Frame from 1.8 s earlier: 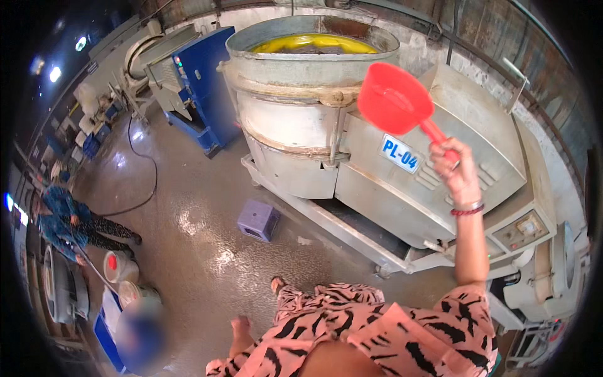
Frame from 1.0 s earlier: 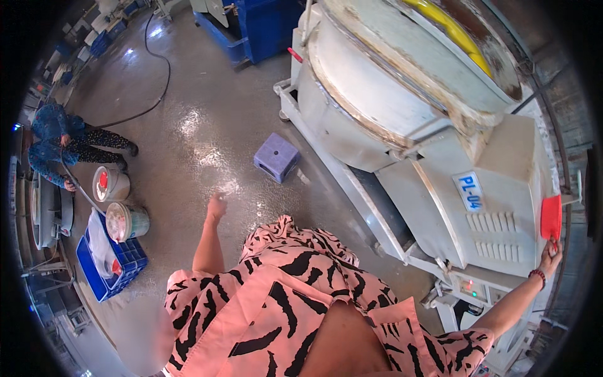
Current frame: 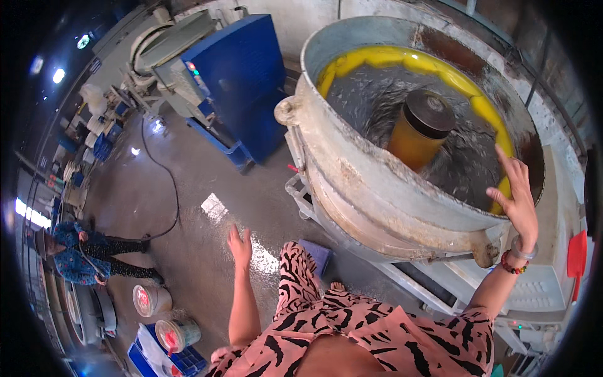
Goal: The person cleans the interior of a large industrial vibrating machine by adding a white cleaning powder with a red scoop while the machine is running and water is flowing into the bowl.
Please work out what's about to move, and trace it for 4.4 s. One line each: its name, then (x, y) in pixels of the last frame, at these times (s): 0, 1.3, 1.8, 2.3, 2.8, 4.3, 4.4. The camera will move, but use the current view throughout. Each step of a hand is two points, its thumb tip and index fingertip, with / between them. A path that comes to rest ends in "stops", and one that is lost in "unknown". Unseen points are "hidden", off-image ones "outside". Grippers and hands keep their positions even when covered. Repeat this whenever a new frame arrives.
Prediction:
red drain valve lever: (293, 169) hidden (313, 195) (324, 193) hidden hidden hidden
left hand: (248, 230)/(233, 225) (315, 193)/(314, 196) (320, 199)/(318, 201) (322, 199)/(322, 201) (264, 214)/(261, 219) (337, 46)/(329, 43) (337, 46)/(330, 44)
right hand: (489, 195)/(500, 148) (533, 242)/(536, 232) (569, 274)/(575, 267) (568, 292)/(575, 277) (538, 237)/(547, 225) (531, 210)/(544, 209) (532, 210)/(545, 209)

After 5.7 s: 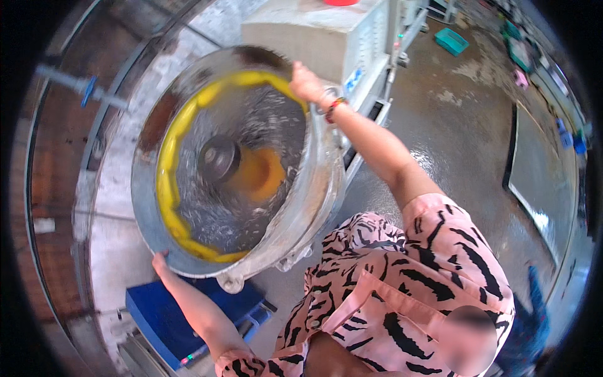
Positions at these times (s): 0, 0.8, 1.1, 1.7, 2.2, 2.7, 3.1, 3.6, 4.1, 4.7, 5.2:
small silver metal buckles: hidden hidden hidden hidden (234, 157) (232, 145) (212, 140) (210, 136) (206, 131) (207, 129) (224, 129)
left hand: (166, 248)/(167, 248) (169, 240)/(166, 243) (170, 243)/(167, 240) (169, 242)/(167, 239) (166, 235)/(167, 234) stops
right hand: (297, 77)/(299, 67) (291, 87)/(276, 78) (285, 119)/(287, 106) (299, 114)/(296, 110) (231, 154)/(228, 161) (221, 142)/(222, 149) (204, 125)/(196, 138) (209, 134)/(206, 133) (209, 126)/(204, 124) (213, 121)/(204, 124) (220, 118)/(218, 126)

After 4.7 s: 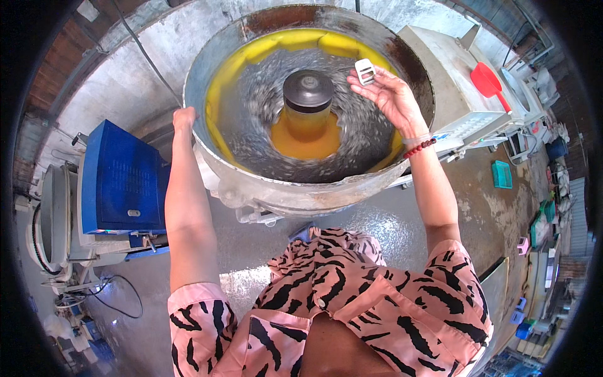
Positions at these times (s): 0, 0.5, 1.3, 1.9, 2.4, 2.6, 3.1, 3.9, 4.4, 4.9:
small silver metal buckles: (365, 72) (374, 85) hidden hidden hidden hidden hidden hidden hidden hidden
left hand: (194, 113)/(191, 113) (195, 114)/(192, 114) (194, 115)/(191, 116) (189, 116)/(188, 115) (191, 112)/(188, 113) (191, 113)/(188, 112) (194, 114)/(187, 111) (191, 114)/(184, 114) (182, 116)/(178, 117) (184, 112)/(184, 112)
right hand: (379, 73)/(364, 66) (382, 76)/(372, 78) (392, 129)/(391, 120) (393, 119)/(393, 116) (390, 119)/(396, 126) (391, 114)/(396, 124) (392, 118)/(397, 121) (391, 119)/(398, 124) (392, 117)/(393, 98) (392, 114)/(393, 115)

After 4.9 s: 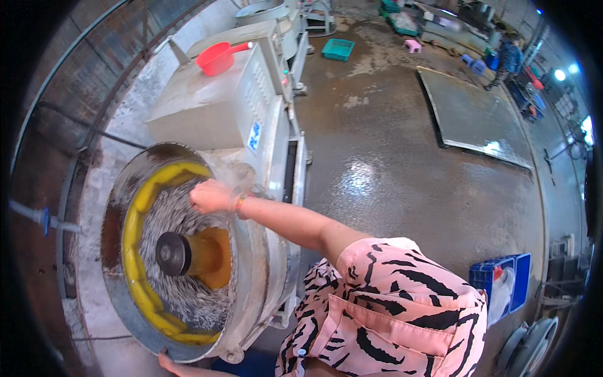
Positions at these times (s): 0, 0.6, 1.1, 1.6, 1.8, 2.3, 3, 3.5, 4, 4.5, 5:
left hand: (164, 349)/(164, 348) (163, 338)/(156, 338) (163, 349)/(153, 347) (167, 351)/(152, 349) (166, 353)/(154, 355) (167, 352)/(156, 352) (164, 341)/(151, 340) (164, 340)/(151, 338) (165, 343)/(159, 341) (165, 346)/(159, 343) (162, 339)/(152, 336)
right hand: (198, 208)/(201, 204) (201, 209)/(202, 206) (205, 207)/(204, 204) (204, 209)/(202, 207) (203, 209)/(202, 208) (206, 210)/(208, 206) (215, 197)/(213, 194) (214, 197)/(214, 194) (215, 204)/(213, 201) (213, 205)/(212, 200) (219, 194)/(217, 189)

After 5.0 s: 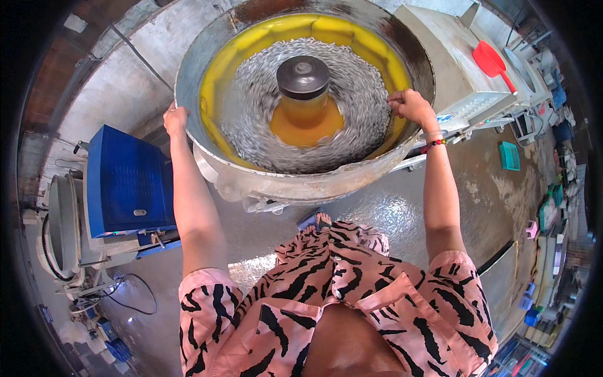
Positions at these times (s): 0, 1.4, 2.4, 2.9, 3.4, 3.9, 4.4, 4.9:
left hand: (185, 112)/(179, 101) (189, 110)/(182, 114) (187, 120)/(179, 115) (186, 121)/(180, 118) (185, 117)/(180, 116) (189, 105)/(184, 107) (185, 107)/(183, 109) (183, 108)/(175, 99)
right hand: (393, 103)/(393, 100) outside outside (273, 3)/(277, 2) outside (353, 40)/(344, 29) (403, 113)/(397, 103) (395, 104)/(393, 93)

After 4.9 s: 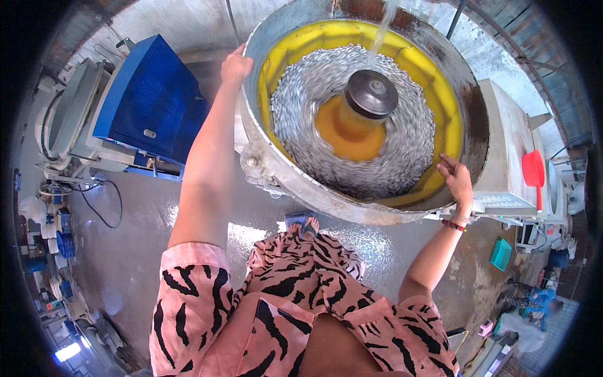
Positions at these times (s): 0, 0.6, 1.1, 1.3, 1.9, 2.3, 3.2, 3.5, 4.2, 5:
left hand: (247, 60)/(243, 47) (245, 63)/(238, 44) (243, 62)/(240, 54) (243, 63)/(241, 54) (245, 62)/(242, 47) (246, 62)/(242, 47) (247, 60)/(242, 51) (248, 60)/(241, 50) (249, 60)/(242, 50) (255, 49)/(250, 53)
right hand: (440, 166)/(442, 155) (438, 166)/(440, 156) (436, 165)/(438, 157) (436, 165)/(438, 157) (436, 165)/(436, 158) (436, 164)/(437, 157) (449, 152)/(440, 163) (448, 152)/(443, 159) (442, 161)/(464, 138) (444, 162)/(460, 138)

